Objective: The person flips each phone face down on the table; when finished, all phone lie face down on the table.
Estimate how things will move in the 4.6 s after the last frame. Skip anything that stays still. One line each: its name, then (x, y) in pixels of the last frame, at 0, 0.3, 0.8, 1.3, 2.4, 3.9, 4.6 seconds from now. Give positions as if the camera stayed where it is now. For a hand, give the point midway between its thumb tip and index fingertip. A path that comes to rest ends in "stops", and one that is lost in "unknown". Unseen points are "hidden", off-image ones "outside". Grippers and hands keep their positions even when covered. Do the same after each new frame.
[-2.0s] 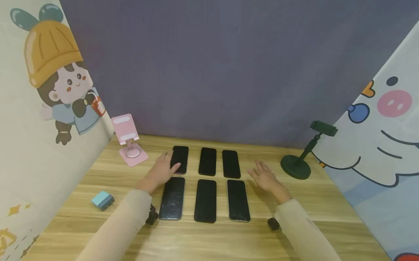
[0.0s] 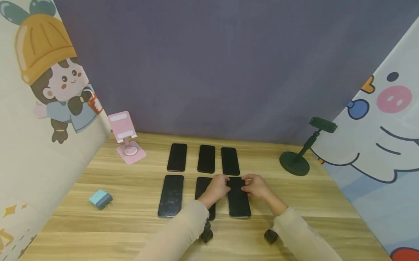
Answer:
left hand: (232, 186) (232, 185) (239, 183) (241, 178) (236, 179) (213, 178) (201, 186)
right hand: (244, 186) (244, 182) (246, 178) (245, 176) (240, 184) (229, 180) (210, 186)

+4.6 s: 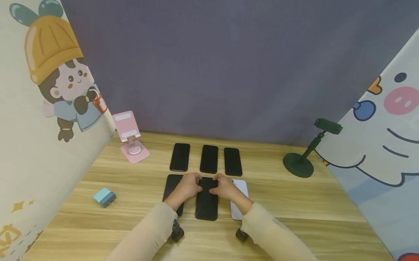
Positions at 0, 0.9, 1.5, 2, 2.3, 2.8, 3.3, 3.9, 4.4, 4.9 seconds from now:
black phone: (207, 199) (210, 196) (214, 193) (216, 194) (214, 195) (211, 196) (209, 198) stops
left hand: (203, 186) (208, 185) (215, 180) (214, 176) (212, 175) (208, 181) (206, 184) (205, 186) (183, 176) (170, 183)
right hand: (212, 186) (218, 181) (220, 176) (217, 176) (214, 179) (214, 185) (214, 186) (213, 186) (193, 181) (180, 183)

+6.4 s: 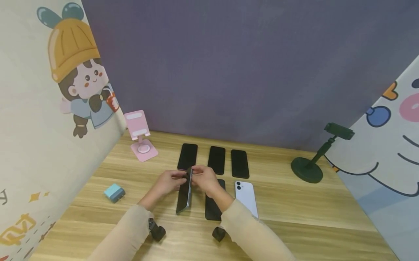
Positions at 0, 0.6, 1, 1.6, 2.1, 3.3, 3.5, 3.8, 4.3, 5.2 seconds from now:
left hand: (187, 178) (188, 173) (185, 171) (179, 178) (178, 182) (181, 164) (181, 164) (183, 163) (189, 160) (190, 154)
right hand: (191, 174) (190, 172) (187, 176) (189, 181) (188, 182) (191, 164) (191, 163) (192, 159) (193, 155) (191, 156)

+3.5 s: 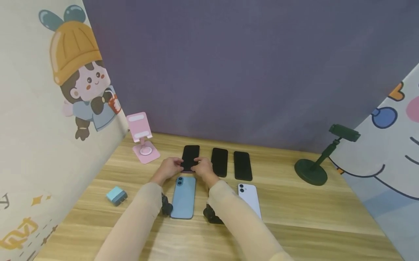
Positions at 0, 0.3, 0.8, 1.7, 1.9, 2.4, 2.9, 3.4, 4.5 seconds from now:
left hand: (183, 166) (185, 165) (192, 162) (192, 156) (191, 156) (184, 162) (183, 165) (188, 162) (214, 169)
right hand: (193, 165) (195, 161) (195, 157) (194, 158) (192, 161) (194, 165) (193, 166) (198, 163) (224, 168)

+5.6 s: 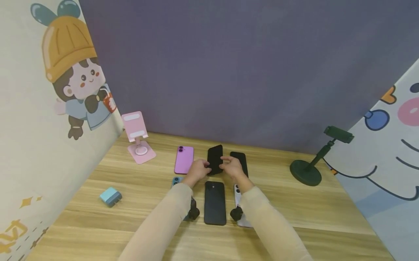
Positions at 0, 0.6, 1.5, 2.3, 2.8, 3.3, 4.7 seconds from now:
left hand: (212, 168) (216, 166) (214, 160) (210, 168) (211, 169) (233, 171) (239, 174)
right hand: (222, 163) (221, 160) (221, 166) (219, 168) (218, 169) (244, 170) (249, 171)

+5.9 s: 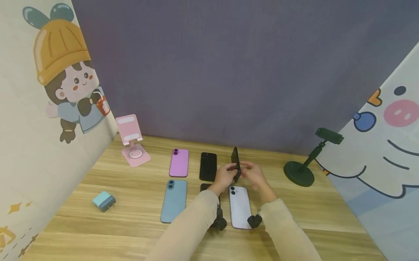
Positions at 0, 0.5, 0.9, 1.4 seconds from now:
left hand: (239, 168) (238, 166) (235, 167) (232, 172)
right hand: (243, 168) (240, 171) (239, 174) (240, 176)

